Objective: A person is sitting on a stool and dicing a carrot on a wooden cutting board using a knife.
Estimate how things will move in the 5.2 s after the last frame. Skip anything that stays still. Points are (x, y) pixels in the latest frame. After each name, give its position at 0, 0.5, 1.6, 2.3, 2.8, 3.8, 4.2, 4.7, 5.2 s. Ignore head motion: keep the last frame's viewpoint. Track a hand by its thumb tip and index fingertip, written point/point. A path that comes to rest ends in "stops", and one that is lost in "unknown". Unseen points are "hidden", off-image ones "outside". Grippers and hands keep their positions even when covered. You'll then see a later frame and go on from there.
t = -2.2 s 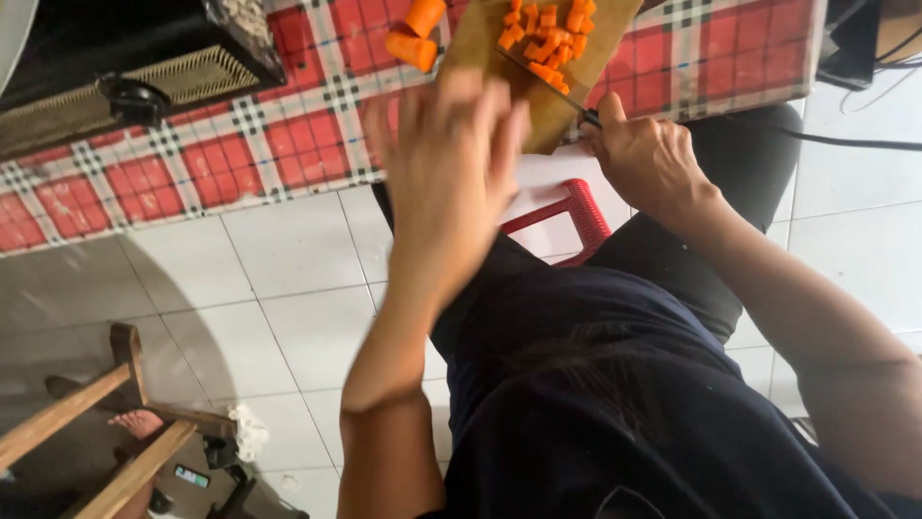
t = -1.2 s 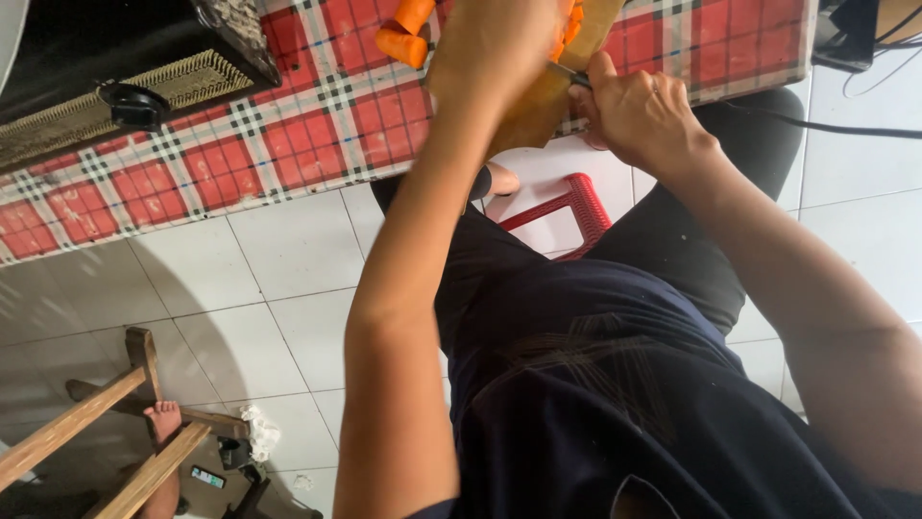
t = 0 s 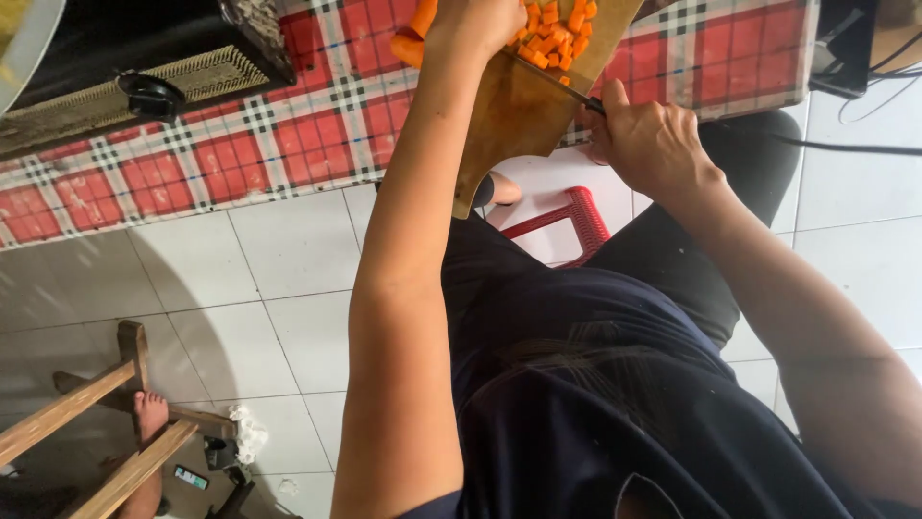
black-handled kitchen knife: (571, 92) (579, 80) (580, 88) (564, 149) (568, 127) (558, 132) stops
thick carrot chunk: hidden hidden (516, 109) (477, 125) (517, 100) stops
right hand: (581, 116)/(617, 107) (596, 97)/(622, 88) (606, 114)/(616, 117) (601, 184)/(610, 171) (590, 161)/(610, 163) (579, 169)/(611, 178) (566, 168)/(611, 170) stops

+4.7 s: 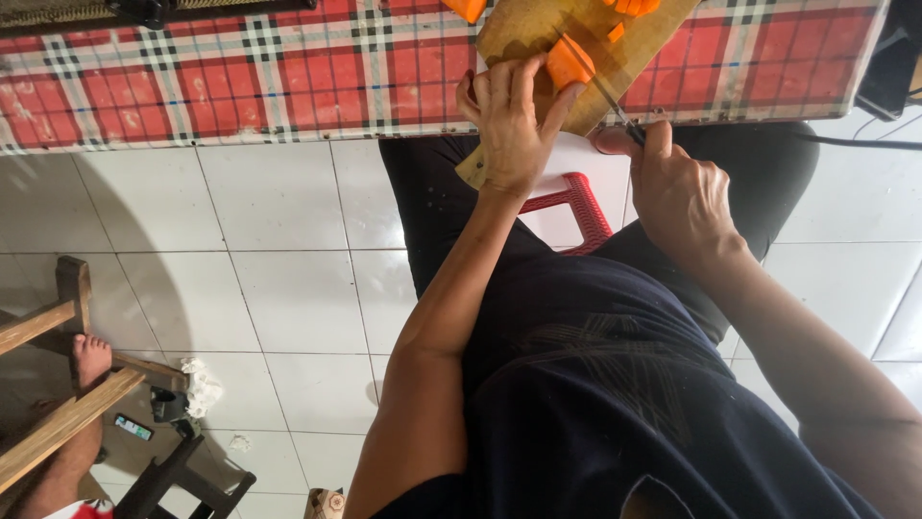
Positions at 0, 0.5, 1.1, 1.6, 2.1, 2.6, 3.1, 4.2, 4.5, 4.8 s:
black-handled kitchen knife: (611, 99) (611, 99) (607, 92) (595, 87) (598, 99) (597, 103) (599, 105) (646, 91) (622, 107) (609, 102)
left hand: (583, 92)/(542, 61) (582, 94)/(544, 63) (578, 94)/(546, 60) (578, 91)/(544, 57) (580, 100)/(542, 59) (576, 97)/(542, 69) (575, 93)/(540, 65) (549, 77)/(588, 47) (575, 96)/(545, 62) (563, 92)/(544, 64)
right hand: (611, 148)/(654, 160) (608, 154)/(657, 161) (632, 145)/(664, 155) (610, 134)/(634, 135) (605, 147)/(642, 154) (612, 149)/(640, 164) (602, 145)/(639, 156) (656, 147)/(668, 153) (635, 156)/(657, 165) (626, 154)/(643, 160)

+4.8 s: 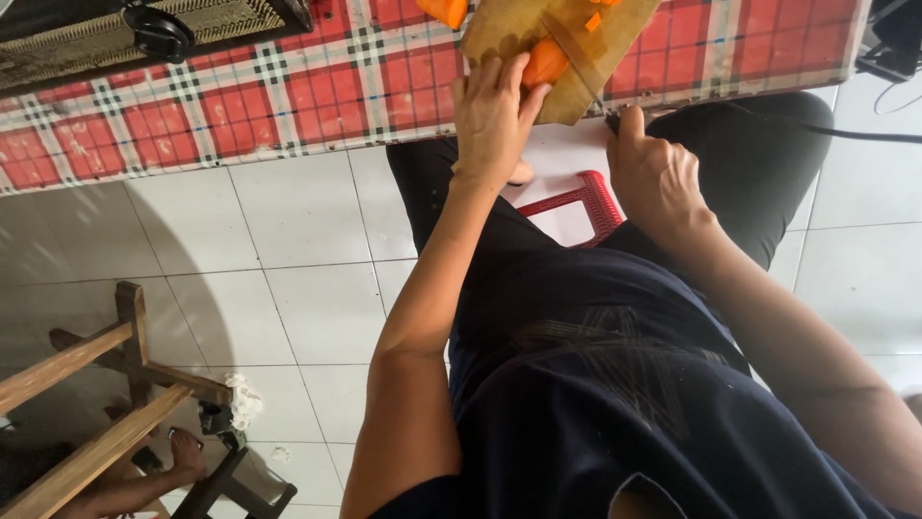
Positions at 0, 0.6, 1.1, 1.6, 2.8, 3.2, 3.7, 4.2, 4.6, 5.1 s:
black-handled kitchen knife: (592, 89) (591, 92) (591, 87) (587, 86) (584, 87) (578, 88) (593, 57) (578, 92) stops
left hand: (546, 84)/(525, 59) (546, 86)/(526, 73) (547, 81)/(526, 68) (545, 80)/(526, 55) (543, 78)/(525, 66) (545, 83)/(526, 58) (552, 87)/(524, 58) (540, 91)/(519, 78) stops
right hand: (614, 138)/(632, 142) (608, 133)/(640, 143) (597, 132)/(638, 146) (634, 136)/(641, 143) (654, 127)/(647, 146) (605, 131)/(623, 137) (597, 116)/(640, 97) (594, 140)/(632, 143) (605, 142)/(635, 148) (607, 137)/(622, 141)

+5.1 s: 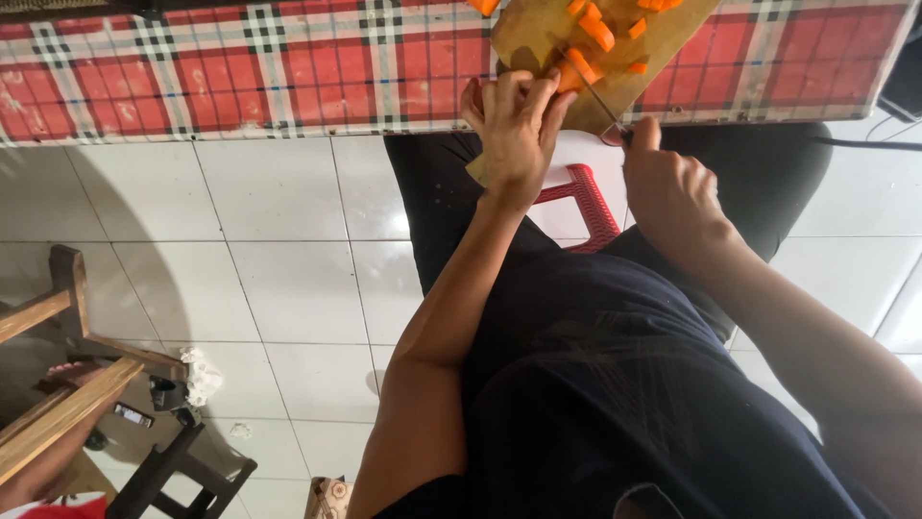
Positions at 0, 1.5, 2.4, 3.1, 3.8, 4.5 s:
black-handled kitchen knife: (602, 104) (606, 109) (612, 101) (623, 87) (626, 89) (614, 98)
thick carrot chunk: (573, 72) (567, 81) (566, 71) (573, 69) (557, 64) (560, 63)
left hand: (574, 96)/(559, 85) (571, 101)/(553, 91) (561, 87)/(551, 74) (581, 65)/(557, 71) (565, 59)/(554, 54) (561, 63)/(559, 59)
right hand: (632, 154)/(647, 160) (606, 152)/(641, 142) (635, 150)/(657, 153) (631, 139)/(671, 147) (647, 137)/(672, 143) (632, 145)/(663, 155)

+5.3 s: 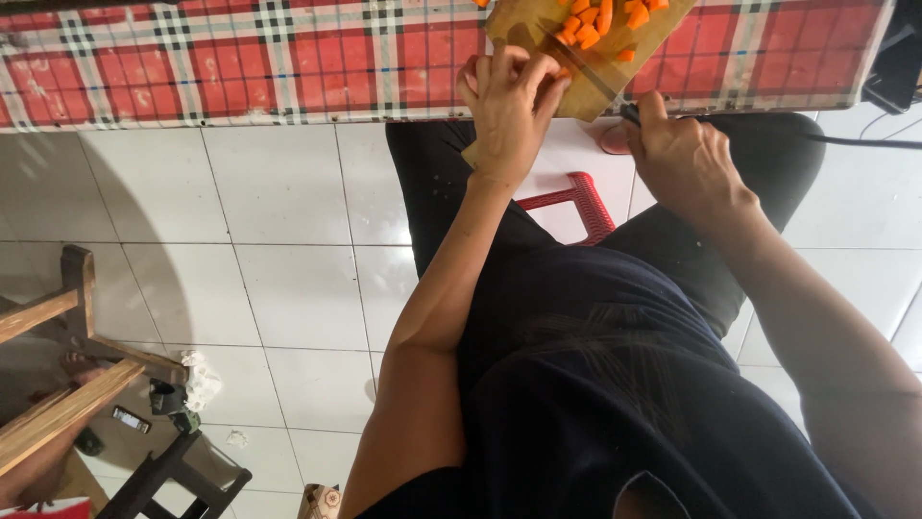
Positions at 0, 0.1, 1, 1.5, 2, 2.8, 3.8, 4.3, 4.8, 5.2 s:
black-handled kitchen knife: (602, 87) (613, 80) (598, 101) (594, 101) (581, 106) (616, 93) (683, 21) (686, 38) (688, 50) (690, 58)
wooden cutting board: (583, 32) (583, 32) (583, 32) (583, 32) (583, 32) (583, 32) outside outside outside (633, 24)
pile of diced carrot: (605, 19) (605, 19) (612, 8) (612, 8) (612, 8) (612, 8) outside hidden hidden hidden
left hand: (566, 79)/(553, 81) (569, 74)/(552, 76) (566, 71)/(554, 74) (551, 88)/(534, 82) (547, 88)/(537, 87) (548, 80)/(540, 53) (604, 154)/(600, 128) outside outside (542, 186)/(524, 173)
right hand: (624, 125)/(648, 121) (635, 118)/(661, 121) (658, 146)/(649, 155) (610, 146)/(642, 143) (606, 149)/(636, 156) (619, 142)/(658, 120) (741, 109)/(733, 69) outside unknown

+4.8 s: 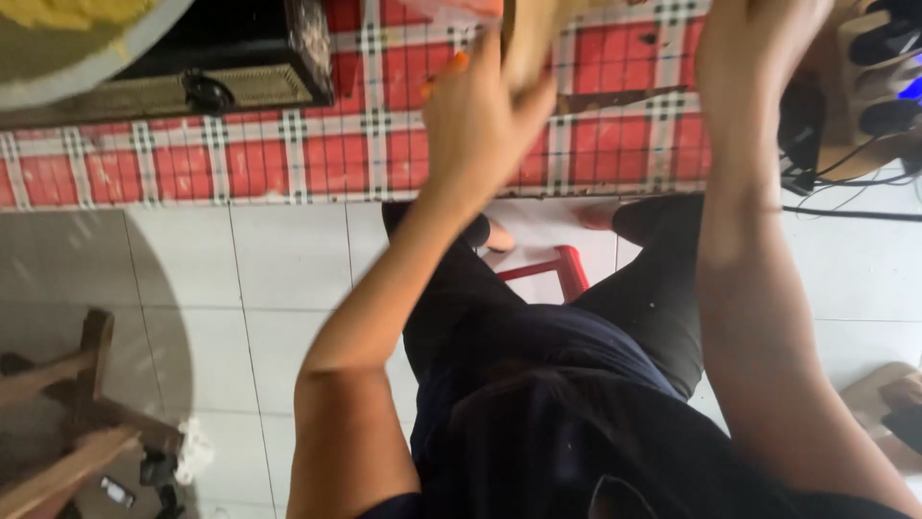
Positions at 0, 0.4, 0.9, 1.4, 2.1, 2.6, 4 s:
black-handled kitchen knife: (602, 146) (611, 151) (580, 163) (585, 172) (570, 176) (577, 179) (574, 170)
wooden cutting board: (542, 20) (575, 126) (558, 126) stops
short carrot chunk: (458, 62) (458, 62) (458, 62) (490, 98) (532, 146) (543, 141) (548, 138)
left hand: (542, 73)/(517, 39) (509, 249)/(494, 239) (467, 147)/(442, 142) unknown

